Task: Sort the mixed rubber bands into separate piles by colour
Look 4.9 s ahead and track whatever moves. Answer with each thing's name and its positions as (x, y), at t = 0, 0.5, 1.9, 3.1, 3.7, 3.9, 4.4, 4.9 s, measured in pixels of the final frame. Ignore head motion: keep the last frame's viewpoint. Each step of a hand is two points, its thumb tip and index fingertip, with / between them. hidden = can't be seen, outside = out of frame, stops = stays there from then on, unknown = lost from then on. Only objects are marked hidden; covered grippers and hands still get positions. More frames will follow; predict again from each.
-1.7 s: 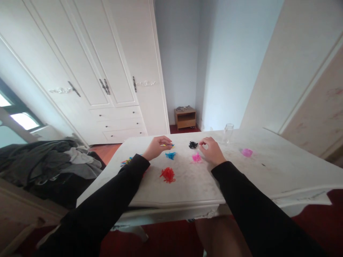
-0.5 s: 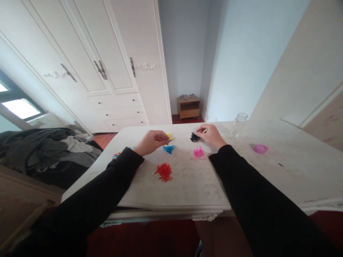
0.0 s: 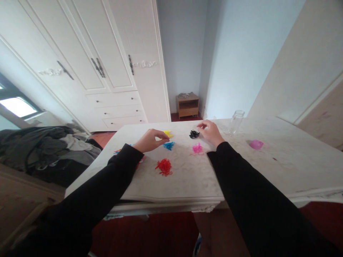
small bunch of mixed rubber bands: hidden hidden (148, 146) (168, 140) stops
left hand: (169, 140)/(169, 142) (168, 138)/(169, 140) (152, 147)/(149, 145) (171, 141)/(167, 140) stops
right hand: (198, 128)/(198, 128) (198, 129)/(197, 129) (198, 129)/(198, 129) (173, 142)/(174, 144) (197, 143)/(203, 142) (198, 144)/(203, 143) (198, 144)/(199, 142) (198, 143)/(199, 144)

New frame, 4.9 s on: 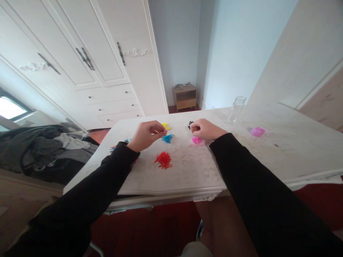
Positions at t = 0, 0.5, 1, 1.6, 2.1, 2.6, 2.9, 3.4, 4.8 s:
left hand: (168, 133)/(164, 133) (169, 133)/(164, 133) (169, 134)/(164, 133) (168, 134)/(164, 134) (171, 138)/(166, 134) (173, 141)/(168, 135) (173, 139)/(168, 135) (173, 140)/(169, 136) (167, 134)/(166, 135)
right hand: (197, 134)/(198, 134) (196, 134)/(197, 135) (195, 134)/(195, 136) (196, 139)/(194, 140) (175, 136)/(177, 135) (173, 136)/(173, 139) (175, 135)/(175, 138) (172, 138)/(168, 138) (193, 121)/(195, 122)

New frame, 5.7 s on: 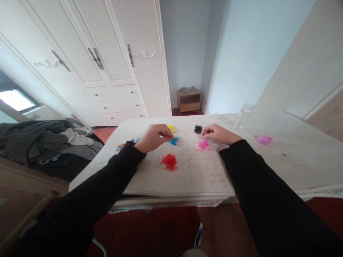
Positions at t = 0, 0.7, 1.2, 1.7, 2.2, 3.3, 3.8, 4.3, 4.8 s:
small bunch of mixed rubber bands: (173, 137) (173, 137) (175, 137) (177, 137) (175, 137) (177, 137) (176, 141) (176, 141) (169, 131)
left hand: (174, 138)/(173, 139) (175, 138)/(174, 139) (178, 140)/(176, 137) (178, 140)/(176, 137) (179, 136)/(175, 134) (179, 139)/(174, 134) (179, 142)/(179, 135) (180, 141)/(179, 135) (173, 129)/(168, 129)
right hand: (204, 137)/(205, 139) (198, 137)/(200, 141) (179, 142)/(181, 140) (184, 138)/(184, 140) (177, 142)/(177, 145) (182, 139)/(180, 141) (183, 137)/(181, 140) (183, 138)/(181, 140) (182, 135)/(181, 136)

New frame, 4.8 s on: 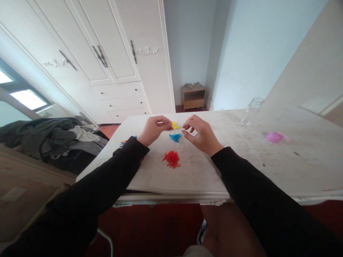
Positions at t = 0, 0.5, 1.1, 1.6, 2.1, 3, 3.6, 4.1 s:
small bunch of mixed rubber bands: (171, 127) (170, 125) (181, 131) (179, 131) (178, 131) (181, 133) (178, 132) (177, 132)
black rubber band: hidden hidden (181, 128) (192, 121) (207, 124) hidden hidden hidden
left hand: (176, 125)/(171, 125) (174, 122)/(170, 117) (183, 133)/(182, 122) (181, 131)/(177, 124) (181, 131)/(176, 125) (184, 135)/(179, 127) (182, 129)/(178, 127) (181, 130)/(178, 127)
right hand: (185, 131)/(184, 132) (187, 132)/(185, 134) (182, 133)/(179, 132) (195, 122)/(196, 125) (207, 122)/(208, 123) (185, 132)/(190, 135) (205, 122)/(209, 126) (207, 124)/(209, 128)

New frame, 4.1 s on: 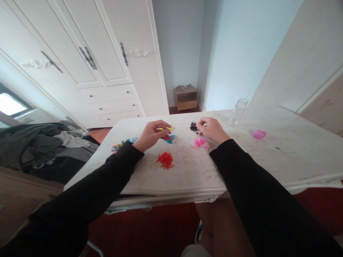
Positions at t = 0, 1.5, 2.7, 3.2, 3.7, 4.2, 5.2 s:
small bunch of mixed rubber bands: hidden hidden hidden hidden hidden (153, 135) (166, 141)
left hand: (172, 131)/(170, 129) (165, 129)/(164, 127) (138, 138)/(142, 136) (137, 143)/(144, 138) (143, 138)/(147, 133) (155, 138)/(153, 131) (172, 140)/(169, 136)
right hand: (198, 124)/(200, 128) (198, 125)/(199, 131) (196, 125)/(199, 131) (196, 125)/(198, 132) (196, 126)/(198, 133) (196, 127)/(198, 133) (169, 145)/(168, 146)

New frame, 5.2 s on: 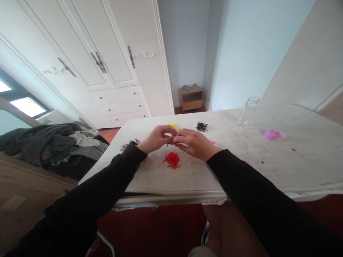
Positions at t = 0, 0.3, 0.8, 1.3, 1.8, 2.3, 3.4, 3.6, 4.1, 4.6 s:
small bunch of mixed rubber bands: (172, 141) (175, 138) (173, 138) (172, 135) (170, 130) (171, 130) (175, 138) (175, 137) (174, 135) (179, 139)
black rubber band: hidden hidden hidden hidden (191, 124) (205, 123) hidden hidden hidden hidden
pink rubber band: hidden hidden hidden hidden hidden hidden (186, 133) (200, 130) (204, 135) hidden
left hand: (179, 140)/(175, 136) (178, 138)/(175, 134) (178, 135)/(174, 132) (176, 131)/(171, 128) (172, 127)/(167, 126) (173, 129)/(167, 127) (178, 138)/(175, 131) (176, 137)/(173, 131) (177, 137)/(174, 133) (180, 140)/(178, 138)
right hand: (176, 145)/(174, 146) (177, 145)/(177, 149) (174, 151)/(172, 150) (173, 150)/(167, 145) (193, 129)/(193, 134) (207, 121)/(206, 127) (188, 133)/(189, 136) (202, 129)/(203, 131) (205, 133)/(208, 136) (182, 145)/(181, 143)

